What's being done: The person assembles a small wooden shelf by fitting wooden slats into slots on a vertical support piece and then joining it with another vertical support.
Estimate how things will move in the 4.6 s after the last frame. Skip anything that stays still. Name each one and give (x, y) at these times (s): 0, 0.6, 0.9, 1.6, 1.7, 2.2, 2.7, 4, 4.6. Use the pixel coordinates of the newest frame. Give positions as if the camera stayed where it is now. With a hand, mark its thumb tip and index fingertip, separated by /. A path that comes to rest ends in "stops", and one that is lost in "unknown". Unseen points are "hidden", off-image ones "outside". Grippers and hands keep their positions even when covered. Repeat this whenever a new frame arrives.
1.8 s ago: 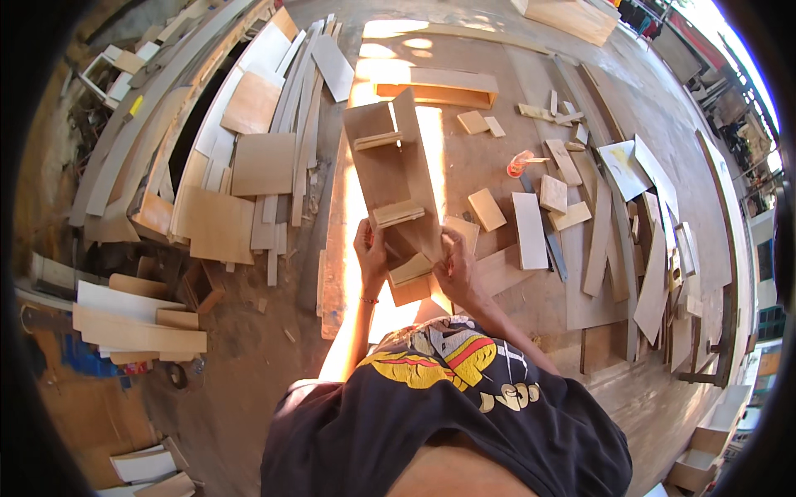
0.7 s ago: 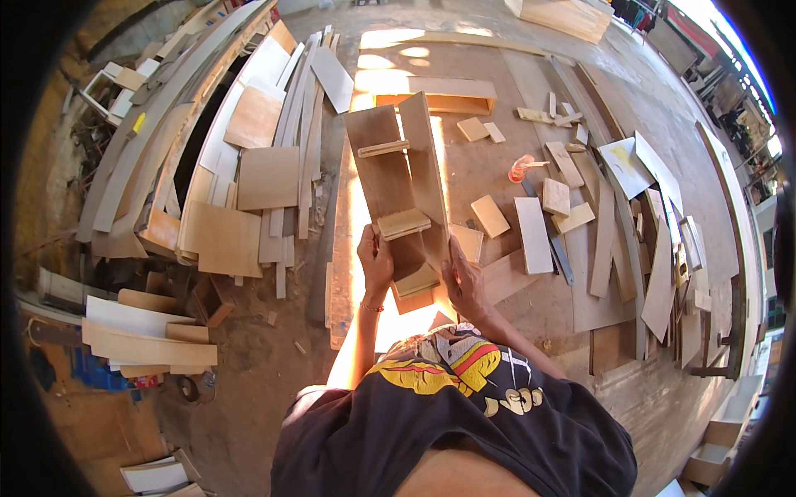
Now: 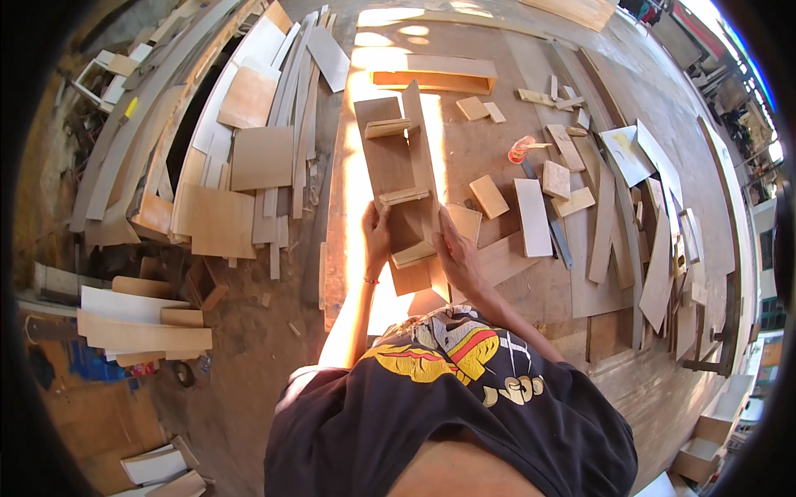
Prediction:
long plywood base panel: (393, 178) (391, 191) (392, 196) stops
long plywood side panel: (424, 174) (415, 177) (417, 175) (445, 169) stops
small wooden slat: (387, 128) (386, 151) (384, 153) (383, 143) stops
small wooden slat: (413, 253) (400, 224) (393, 221) stops
left hand: (387, 203)/(392, 202) (380, 199)/(375, 191) (377, 192)/(372, 176) (388, 204)/(379, 190) stops
right hand: (435, 232)/(445, 200) (419, 201)/(424, 183) (421, 206)/(426, 184) (455, 179)/(460, 163) (444, 163)/(448, 144) (418, 179)/(412, 188) (415, 183)/(422, 189) (412, 179)/(412, 186) (414, 186)/(411, 177)

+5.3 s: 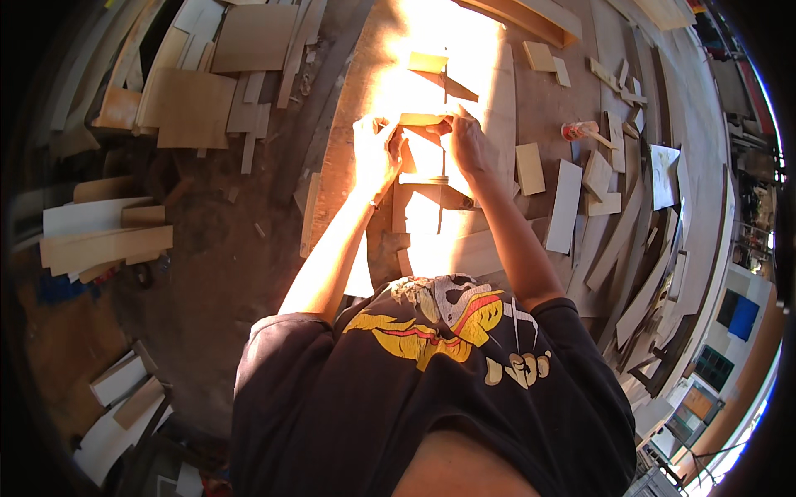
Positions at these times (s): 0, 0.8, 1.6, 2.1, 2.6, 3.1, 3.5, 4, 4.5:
left hand: (402, 137)/(399, 124) (394, 134)/(394, 123) (409, 94)/(385, 57) (410, 94)/(387, 59) (411, 93)/(385, 57) (409, 92)/(385, 58) (410, 92)/(391, 65) (411, 94)/(402, 70) (408, 95)/(401, 70)
right hand: (444, 126)/(440, 115) (449, 125)/(440, 117) (458, 63)/(452, 83) (429, 66)/(436, 73) (432, 60)/(435, 61) (431, 59)/(431, 54) (444, 66)/(440, 61) (440, 63)/(438, 64) (439, 64)/(440, 70)

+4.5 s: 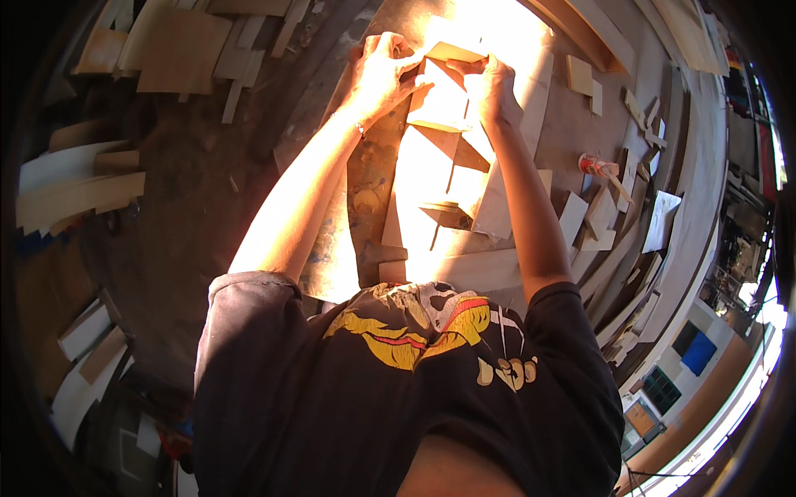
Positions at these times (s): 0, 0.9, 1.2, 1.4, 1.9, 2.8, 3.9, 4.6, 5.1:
small wooden slat: (442, 207) (442, 207) (442, 207) (442, 207) (442, 207) (442, 207) (442, 207) (422, 217) (423, 214)
left hand: (424, 85)/(423, 54) (420, 84)/(417, 54) (421, 84)/(419, 56) (421, 83)/(418, 54) (420, 84)/(416, 57) (423, 84)/(419, 49) (360, 114)/(373, 97) (400, 220)/(391, 198) (404, 221)/(401, 202)
right hand: (472, 59)/(469, 66) (491, 67)/(471, 69) (476, 67)/(477, 72) (469, 71)/(479, 68) (448, 72)/(462, 53) (446, 69)/(459, 50) (465, 160)/(463, 145) (423, 178)/(434, 168) (424, 175)/(434, 166)

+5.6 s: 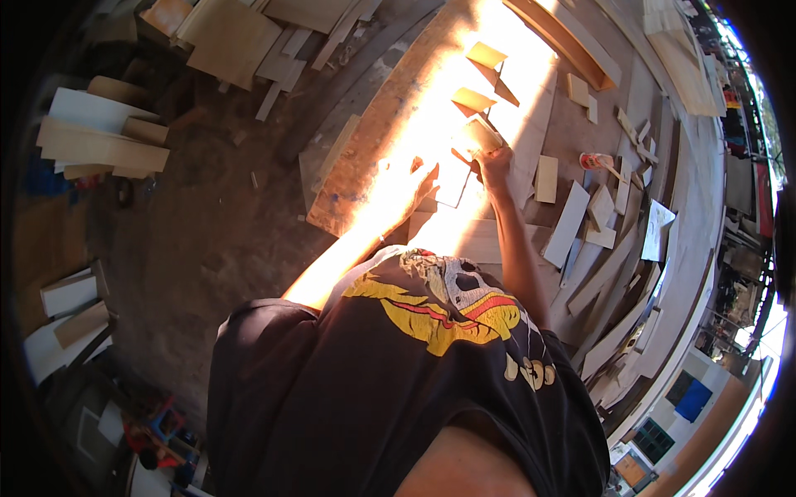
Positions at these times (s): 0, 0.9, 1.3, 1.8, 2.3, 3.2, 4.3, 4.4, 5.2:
small wooden slat: (479, 137) (457, 149) (456, 147) (454, 148) (456, 148) (463, 149) (454, 149) stops
left hand: (430, 185)/(433, 164) (431, 187)/(429, 149) (434, 188)/(426, 154) (436, 192)/(428, 156) (435, 187)/(430, 146) (434, 185)/(426, 144) (425, 180)/(414, 142) stops
right hand: (467, 143)/(473, 141) (470, 142)/(460, 149) (473, 140)/(460, 146) (452, 158)/(469, 148) (457, 161)/(471, 154) (457, 156)/(466, 156) (449, 155)/(460, 150) (449, 155)/(459, 149) (505, 155)/(537, 154)

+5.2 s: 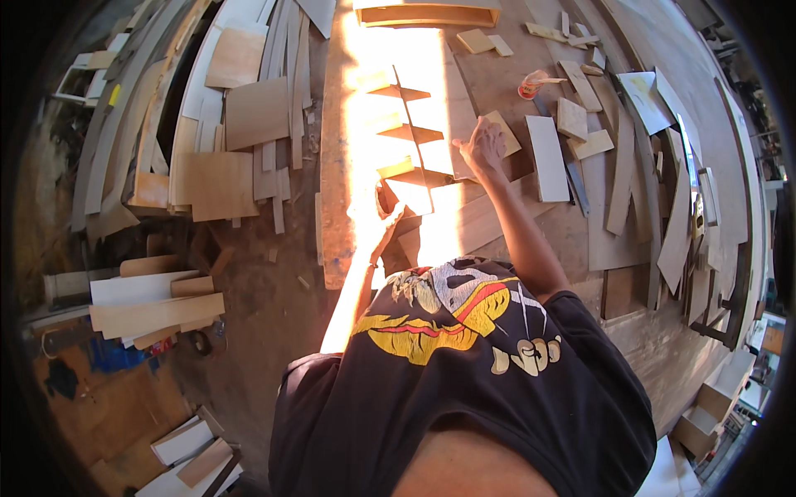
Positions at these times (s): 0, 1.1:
long plywood side panel: (460, 109) (420, 136)
right hand: (454, 142)/(479, 121) (426, 138)/(433, 144)

